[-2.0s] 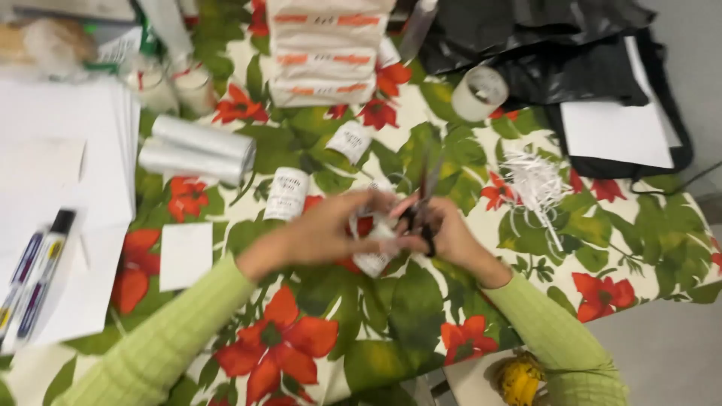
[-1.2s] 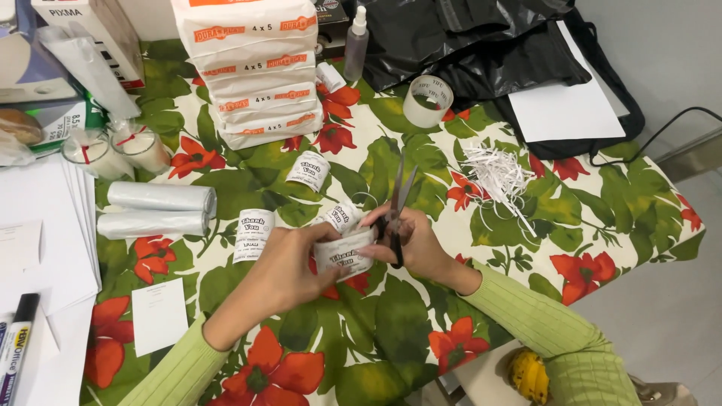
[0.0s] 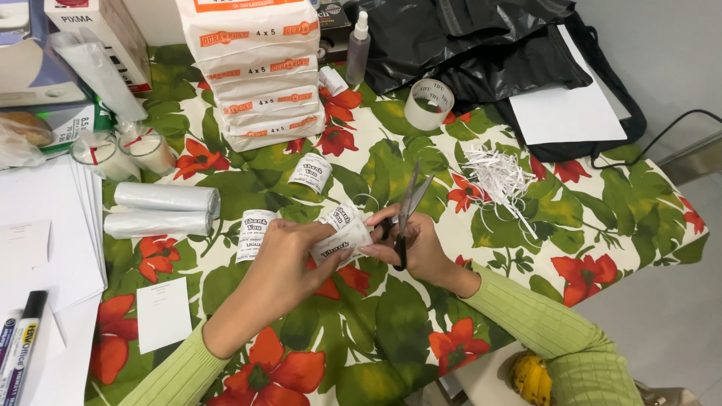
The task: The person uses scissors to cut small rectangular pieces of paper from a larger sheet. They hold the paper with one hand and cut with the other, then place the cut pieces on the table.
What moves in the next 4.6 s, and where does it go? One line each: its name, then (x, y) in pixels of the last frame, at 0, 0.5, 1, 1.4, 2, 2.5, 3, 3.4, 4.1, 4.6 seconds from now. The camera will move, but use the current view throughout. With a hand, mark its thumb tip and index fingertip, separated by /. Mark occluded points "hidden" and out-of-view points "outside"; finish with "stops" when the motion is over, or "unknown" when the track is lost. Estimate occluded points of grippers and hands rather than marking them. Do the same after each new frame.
black-handled scissors: (402, 219) (403, 219) (404, 219) (404, 220) (404, 220) (409, 218) (369, 243) (369, 254) stops
white Thank You label: (342, 242) (342, 244) (342, 244) (342, 245) (342, 244) (344, 237) (305, 218) (306, 230) (314, 233) (314, 233)
left hand: (344, 257)/(339, 250) (344, 259)/(340, 251) (344, 259)/(340, 252) (343, 260)/(340, 252) (344, 260)/(339, 255) (344, 262)/(335, 252) (314, 233)/(302, 229) (312, 241)/(311, 237) (317, 239)/(320, 231) (318, 241)/(320, 233)
right hand: (363, 251)/(368, 223) (364, 251)/(368, 223) (364, 251)/(369, 224) (364, 251)/(368, 224) (364, 253)/(368, 225) (365, 248)/(371, 217) (365, 298)/(346, 264) (368, 311)/(349, 276) (365, 305)/(352, 274) (365, 303)/(353, 274)

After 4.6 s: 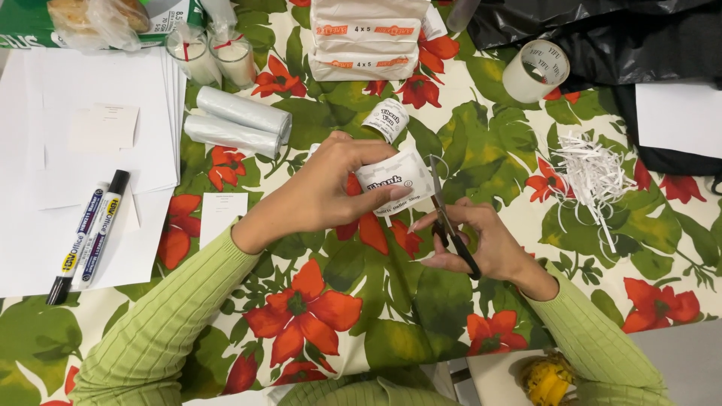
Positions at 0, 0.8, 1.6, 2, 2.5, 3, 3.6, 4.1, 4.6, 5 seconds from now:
black-handled scissors: (443, 217) (441, 213) (439, 211) (438, 210) (438, 213) (479, 186) (492, 170) (518, 170) (444, 205) (440, 209)
white Thank You label: (396, 182) (392, 180) (392, 180) (393, 181) (393, 188) (399, 233) (413, 190) (433, 173) (391, 137) (398, 144)
left hand: (398, 191)/(402, 184) (395, 188)/(397, 183) (395, 189)/(397, 183) (391, 190)/(393, 185) (395, 196)/(398, 192) (412, 239)/(422, 222) (406, 184)/(405, 146) (417, 198)/(431, 167) (401, 165)/(386, 114) (403, 169)/(402, 120)
right hand: (424, 267)/(417, 234) (420, 259)/(422, 236) (421, 252)/(428, 239) (418, 249)/(425, 239) (418, 247)/(427, 237) (428, 237)/(431, 185) (435, 207)/(451, 184) (456, 192)/(470, 175) (421, 250)/(407, 217) (418, 255)/(412, 222)

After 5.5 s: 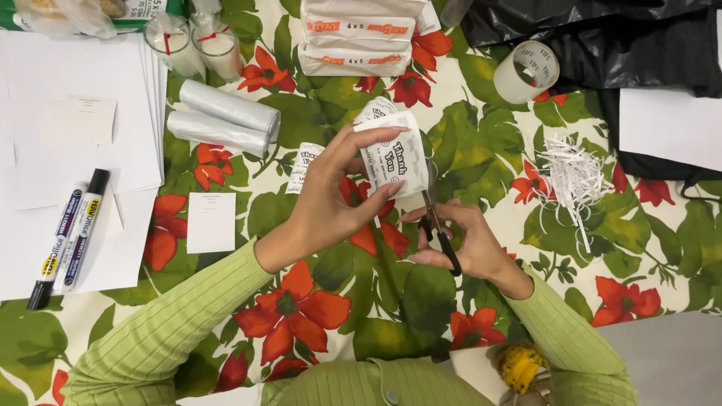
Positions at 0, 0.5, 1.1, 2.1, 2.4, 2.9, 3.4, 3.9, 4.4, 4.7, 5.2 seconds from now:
white Thank You label: (395, 155) (390, 153) (383, 146) (384, 146) (384, 146) (383, 145) (383, 144) (381, 143) (382, 144) (382, 144) (388, 153)
left hand: (397, 183)/(396, 139) (392, 181)/(393, 135) (386, 173)/(388, 126) (390, 172)/(387, 128) (390, 172)/(387, 128) (389, 171)/(387, 127) (388, 171)/(386, 127) (387, 170)/(385, 128) (389, 171)/(385, 127) (390, 172)/(385, 128) (394, 180)/(393, 132)
right hand: (409, 254)/(404, 223) (409, 253)/(401, 221) (404, 247)/(398, 215) stops

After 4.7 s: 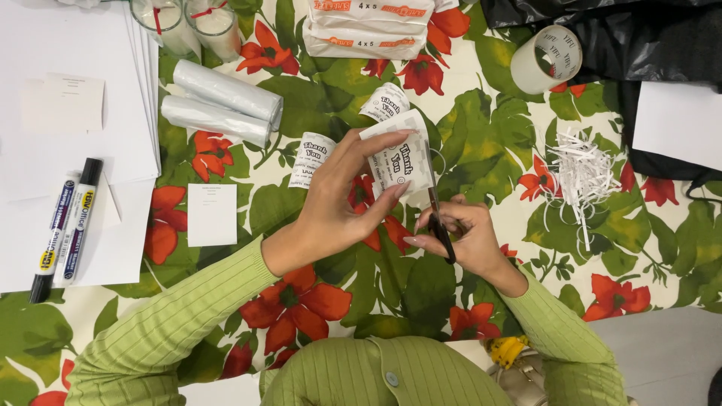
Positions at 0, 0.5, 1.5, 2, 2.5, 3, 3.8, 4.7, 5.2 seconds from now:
black-handled scissors: (435, 205) (438, 207) (442, 209) (442, 207) (441, 206) (467, 193) (500, 172) (457, 182) (454, 183)
white Thank You label: (398, 155) (403, 163) (413, 175) (413, 175) (413, 176) (405, 187) (409, 190) (401, 136) (399, 139)
left hand: (404, 183)/(402, 138) (409, 191)/(411, 142) (411, 204)/(418, 159) (411, 204)/(418, 160) (413, 204)/(420, 160) (416, 208)/(420, 189) (422, 215)/(428, 201) (418, 141)/(414, 147) (420, 142)/(412, 152)
right hand: (412, 241)/(420, 229) (412, 245)/(420, 228) (410, 237)/(415, 219) (412, 232)/(419, 222) (411, 231)/(420, 223) (428, 229)/(426, 210) (427, 197)/(445, 167) (442, 254)/(426, 196) (437, 252)/(426, 195)

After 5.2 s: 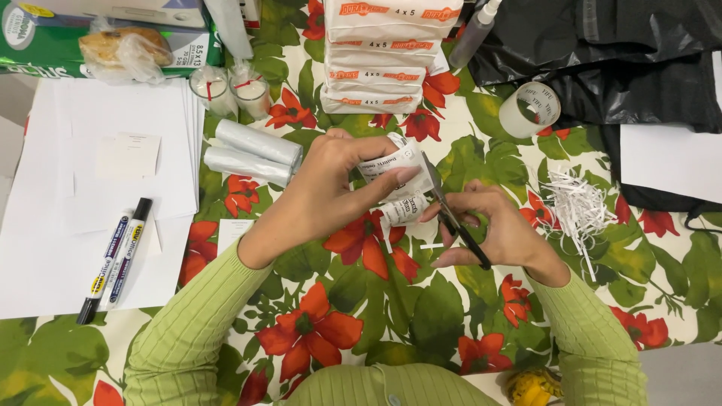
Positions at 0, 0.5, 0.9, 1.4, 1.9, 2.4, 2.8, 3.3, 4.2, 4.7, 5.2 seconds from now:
black-handled scissors: (447, 211) (447, 212) (446, 210) (444, 206) (443, 203) (441, 200) (440, 200) (506, 155) (507, 153) (520, 152) (517, 151)
white Thank You label: (395, 171) (397, 171) (395, 172) (394, 172) (393, 170) (393, 170) (394, 173) (352, 188) (325, 204) stops
left hand: (411, 173)/(406, 181) (416, 171)/(391, 188) (415, 170)/(400, 188) (412, 170)/(389, 189) (411, 170)/(389, 188) (412, 168)/(381, 189) (414, 174)/(383, 194) (368, 167)/(371, 168) (353, 233)/(342, 209) (402, 208)/(400, 222) (406, 208)/(383, 221)
right hand: (436, 271)/(424, 222) (435, 266)/(422, 222) (431, 265)/(427, 227) (427, 259)/(432, 231) (425, 256)/(448, 239) (421, 251)/(433, 231) (420, 249)/(433, 231) (465, 200)/(472, 197) (462, 190)/(477, 182) (469, 193)/(485, 184) (469, 191)/(484, 180)

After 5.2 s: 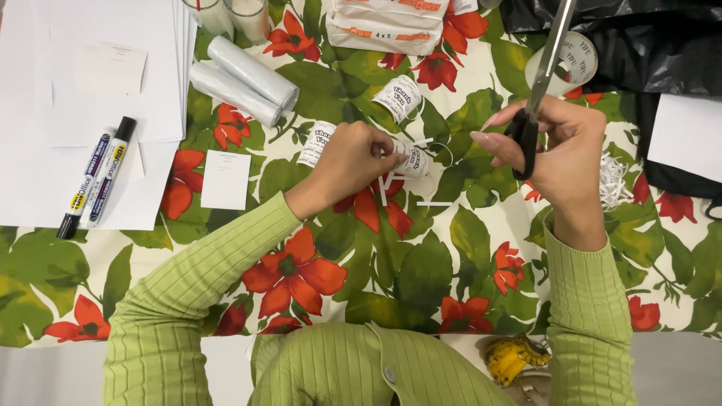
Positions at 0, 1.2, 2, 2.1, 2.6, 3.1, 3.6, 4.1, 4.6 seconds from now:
black-handled scissors: (537, 94) (565, 87) (582, 75) (588, 79) (587, 99) (575, 131) (506, 102) (397, 175) (402, 167)
white Thank You label: (410, 160) (441, 78) (456, 111) (457, 109) (452, 94) (458, 100) (405, 128) (319, 144) (302, 152)
left hand: (405, 156)/(378, 168) (426, 78)/(414, 83) (449, 136)/(447, 50) (448, 132)/(450, 70) (451, 104)/(438, 23) (439, 118)/(461, 82) (399, 130)/(403, 90) (316, 146)/(303, 118) (332, 158)/(345, 138)
right hand: (475, 137)/(494, 127) (487, 129)/(502, 105) (486, 116)/(509, 95) (489, 113)/(512, 93) (479, 120)/(511, 98) (475, 138)/(511, 111) (442, 148)/(452, 122) (392, 215)/(404, 193) (406, 206)/(403, 185)

